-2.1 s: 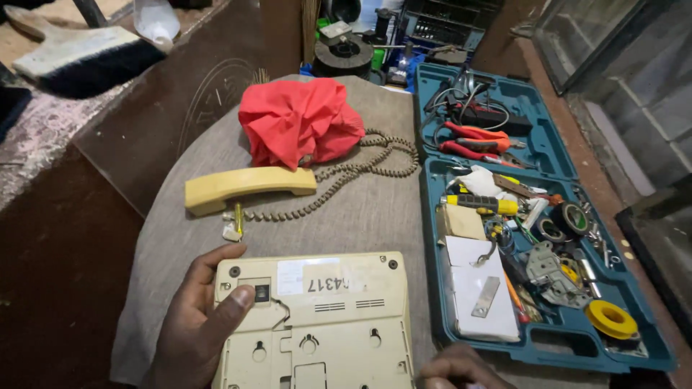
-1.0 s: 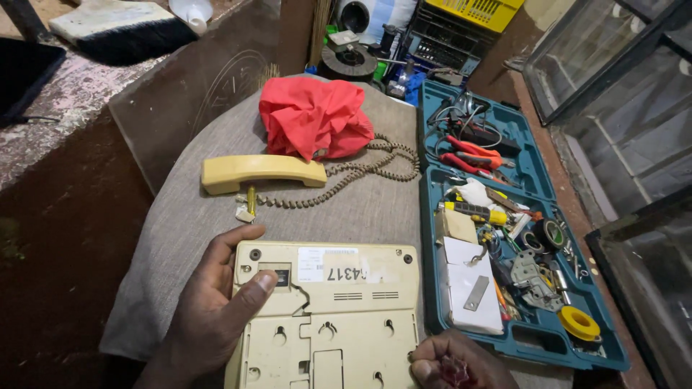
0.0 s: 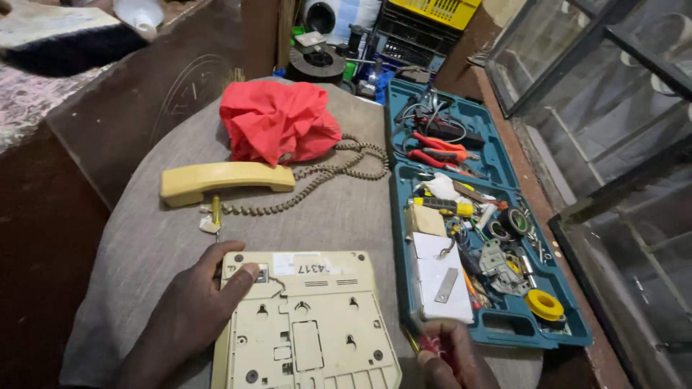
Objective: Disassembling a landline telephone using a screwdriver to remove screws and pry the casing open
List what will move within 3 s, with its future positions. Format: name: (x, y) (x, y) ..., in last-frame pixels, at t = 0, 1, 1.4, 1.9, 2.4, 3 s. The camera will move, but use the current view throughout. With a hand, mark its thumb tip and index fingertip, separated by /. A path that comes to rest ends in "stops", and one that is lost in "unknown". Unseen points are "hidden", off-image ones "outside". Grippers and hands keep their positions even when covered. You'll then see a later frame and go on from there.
red-handled screwdriver: (429, 344) (421, 325) (408, 318) (403, 320) (392, 314) (401, 311)
left hand: (250, 268)/(245, 251) (363, 372)/(353, 362) (375, 383)/(370, 355) outside/(375, 379) outside/(378, 378) outside/(378, 378)
right hand: (423, 354)/(420, 333) (425, 339)/(424, 306) (412, 333)/(409, 297) (405, 333)/(402, 296) (396, 326)/(384, 280) (388, 311)/(393, 301)

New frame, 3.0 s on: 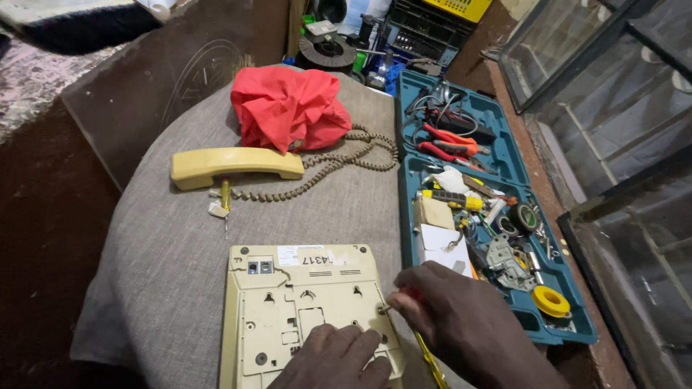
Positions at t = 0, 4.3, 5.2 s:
cream telephone base: (308, 318) hidden (317, 304)
red-handled screwdriver: (405, 297) hidden (499, 360)
right hand: (393, 296)/(398, 288) (482, 293)/(480, 277) (496, 305)/(494, 278)

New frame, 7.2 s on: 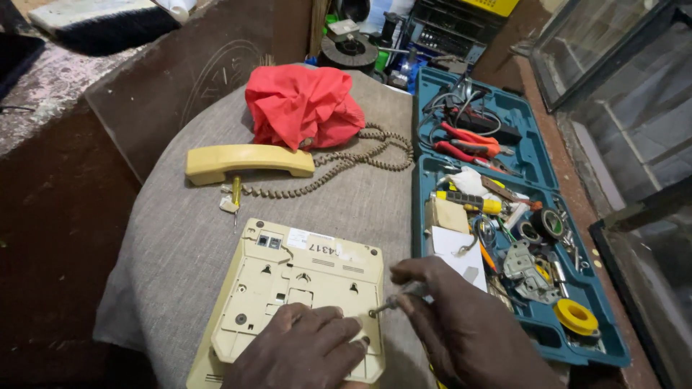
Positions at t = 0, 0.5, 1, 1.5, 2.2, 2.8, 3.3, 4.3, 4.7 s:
clear-handled screwdriver: (405, 294) (405, 296) (395, 295) (391, 291) (392, 293) (427, 334) (461, 374) (396, 377) (397, 374)
left hand: (370, 379)/(361, 343) (375, 380)/(363, 342) (369, 379)/(360, 344) (372, 376)/(358, 345) (365, 378)/(361, 340) (326, 358)/(355, 334) (343, 377)/(367, 342) (307, 356)/(348, 292) (303, 356)/(347, 290)
right hand: (399, 299)/(396, 270) (407, 297)/(392, 259) (395, 303)/(382, 260) (384, 287)/(376, 253) (384, 289)/(401, 281) (385, 291)/(389, 287) (452, 364)/(451, 340) outside/(394, 368) (384, 375)/(406, 361)

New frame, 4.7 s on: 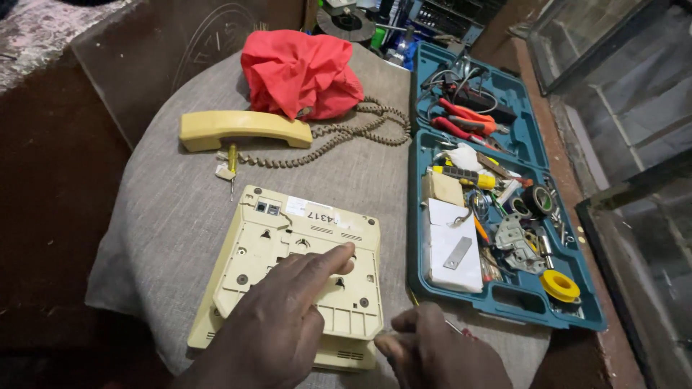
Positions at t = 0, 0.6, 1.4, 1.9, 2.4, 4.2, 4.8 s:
cream telephone base: (295, 273) (290, 273) (293, 272) (294, 270) (296, 271) (292, 270) (280, 269)
clear-handled screwdriver: (393, 336) (394, 333) hidden hidden hidden (328, 317) (228, 305)
left hand: (304, 316)/(348, 253) (312, 328)/(359, 281) (387, 317)/(369, 330) (375, 315)/(372, 322) (372, 314)/(371, 322) (173, 322)/(183, 282) (195, 335)/(208, 297)
right hand: (380, 338)/(400, 326) (385, 340)/(424, 323) (412, 352)/(399, 332) (398, 348)/(407, 320) (391, 340)/(414, 331) (353, 334)/(342, 303) (250, 323)/(246, 305)

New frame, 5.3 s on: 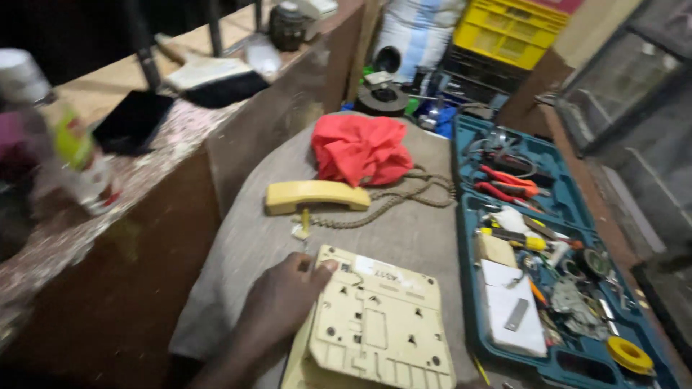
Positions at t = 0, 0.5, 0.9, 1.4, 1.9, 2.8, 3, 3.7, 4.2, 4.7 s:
cream telephone base: (370, 324) (381, 319) (379, 294) (382, 296) (382, 296) (383, 294) (385, 294) (383, 296) (386, 297) (378, 301)
clear-handled screwdriver: (392, 380) outside outside (476, 380) (463, 367) (451, 370) (448, 358) (443, 367) (455, 385) outside
left hand: (333, 265)/(314, 268) (317, 265)/(323, 275) (325, 300)/(315, 283) (319, 347)/(302, 379) (398, 386)/(408, 360) (406, 368)/(408, 367) (407, 370)/(411, 365) (349, 268)/(328, 252) (361, 265)/(352, 264) (331, 289)/(345, 269)

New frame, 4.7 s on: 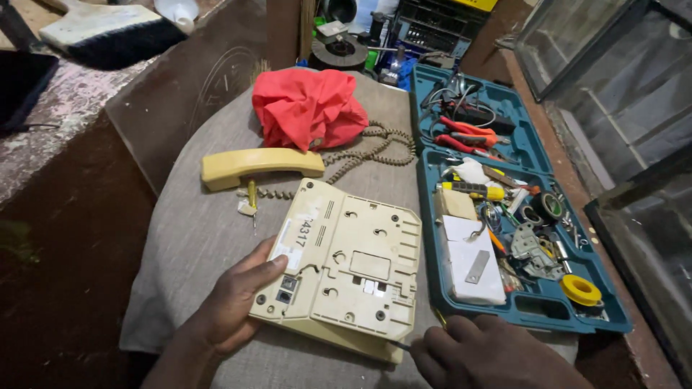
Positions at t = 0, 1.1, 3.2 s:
clear-handled screwdriver: (409, 348) (412, 342) (465, 333)
left hand: (284, 261)/(301, 236) (283, 264)/(300, 240) (280, 299)/(285, 242)
right hand: (422, 356)/(435, 356) (422, 383)/(437, 363) (467, 346)/(453, 316)

